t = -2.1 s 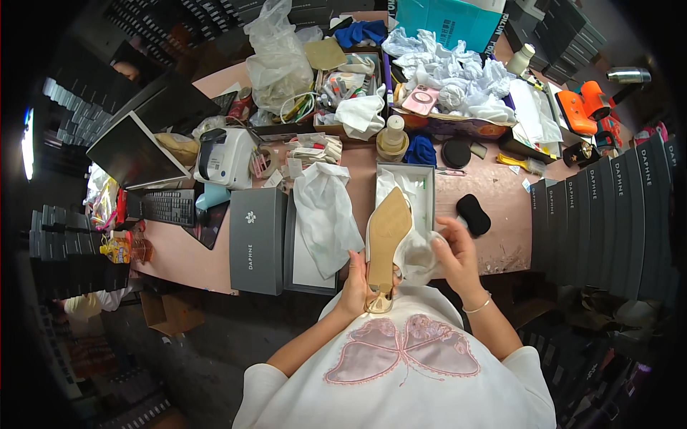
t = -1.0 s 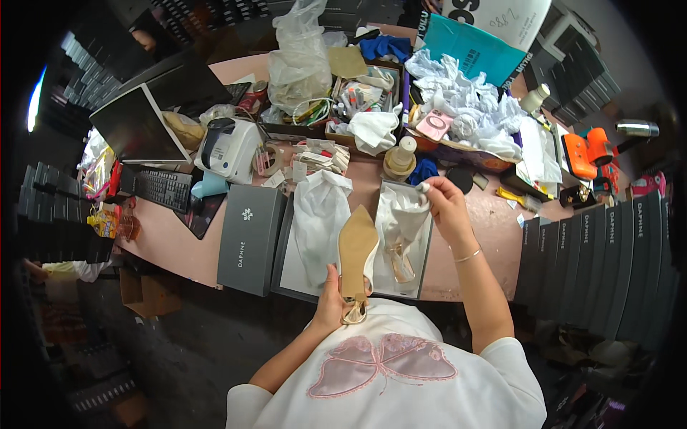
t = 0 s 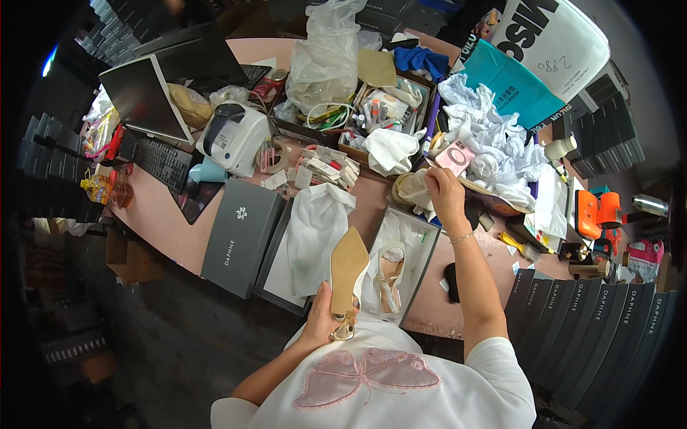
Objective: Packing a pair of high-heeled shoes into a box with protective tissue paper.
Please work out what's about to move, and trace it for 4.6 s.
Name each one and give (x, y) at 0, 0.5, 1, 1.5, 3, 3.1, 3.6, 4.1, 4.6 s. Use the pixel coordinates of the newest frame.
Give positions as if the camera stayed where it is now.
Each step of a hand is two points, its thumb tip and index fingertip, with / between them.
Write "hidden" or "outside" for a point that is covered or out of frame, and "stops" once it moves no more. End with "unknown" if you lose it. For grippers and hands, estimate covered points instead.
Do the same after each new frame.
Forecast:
white high-heeled shoe with tan sole: (347, 277) (347, 276) (344, 276) (346, 276) (358, 282) (361, 283) (381, 308) (384, 311) (377, 308)
small white wiping cloth: (420, 191) (420, 193) (431, 212) (420, 193) (425, 194) (430, 228) (367, 332) (365, 324) (358, 336)
left hand: (319, 282)/(351, 292) (321, 281)/(351, 290) (320, 280)/(348, 287) (323, 282)/(346, 286) (326, 290)/(361, 292) (327, 290)/(359, 290) (350, 302)/(382, 306) (354, 316)/(384, 319) (345, 310)/(377, 310)
right hand: (428, 177)/(429, 171) (428, 179)/(429, 172) (435, 198)/(437, 195) (413, 190)/(426, 175) (437, 197)/(436, 187) (427, 257)/(427, 249) (372, 349)/(367, 335) (367, 339)/(366, 329) (371, 345)/(364, 338)

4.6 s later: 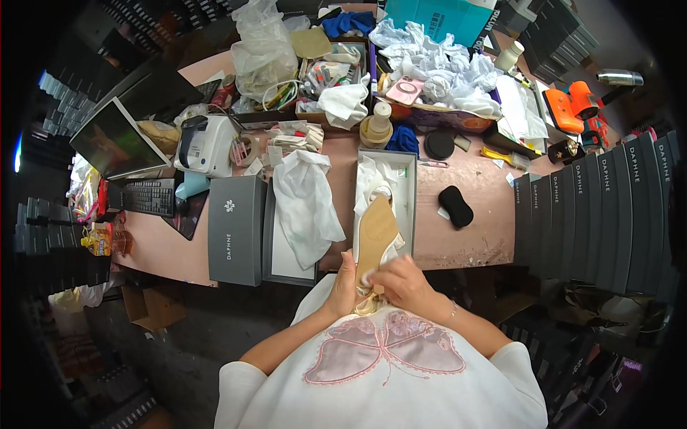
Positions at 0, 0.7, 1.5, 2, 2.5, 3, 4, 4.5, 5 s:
white high-heeled shoe with tan sole: (375, 242) (372, 246) (373, 246) (379, 230) (372, 226) (396, 208) (405, 236) (359, 271) (355, 283)
small white wiping cloth: (367, 279) (365, 281) (376, 238) (458, 217) (461, 167) (469, 171) stops
white tissue shoe bag: (307, 206) (307, 206) (307, 206) (307, 206) (307, 206) (307, 206) (313, 211) (312, 210) (309, 250)
left hand: (342, 251)/(377, 247) (339, 252)/(373, 251) (345, 253)/(376, 251) (356, 240)/(377, 246) (357, 242)/(373, 244) (393, 242)/(381, 221) (297, 176)/(298, 172) (320, 232)/(309, 231) (322, 294)/(327, 271)
right hand: (383, 285)/(372, 277) (376, 290)/(368, 281) (384, 224)/(381, 218) (471, 196)/(469, 195) (479, 164)/(477, 160) (401, 257)/(394, 238) (398, 278)/(410, 250) (376, 300)/(363, 270) (377, 276)/(358, 282)

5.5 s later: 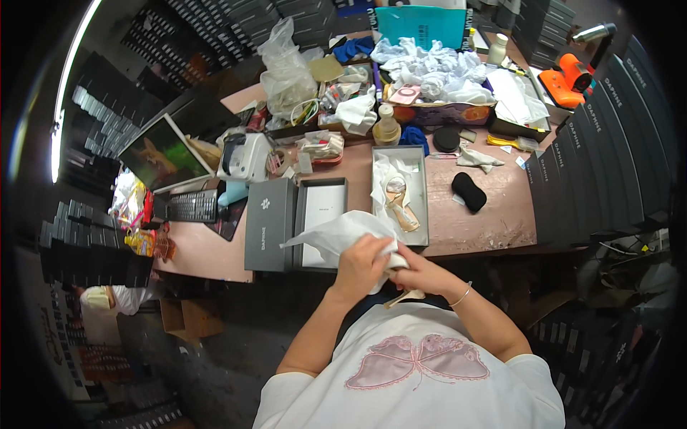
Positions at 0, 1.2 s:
white tissue shoe bag: (349, 238) (501, 203)
left hand: (386, 256)/(388, 240) (431, 276)/(436, 259)
right hand: (394, 274)/(386, 251) (486, 241)/(485, 236)

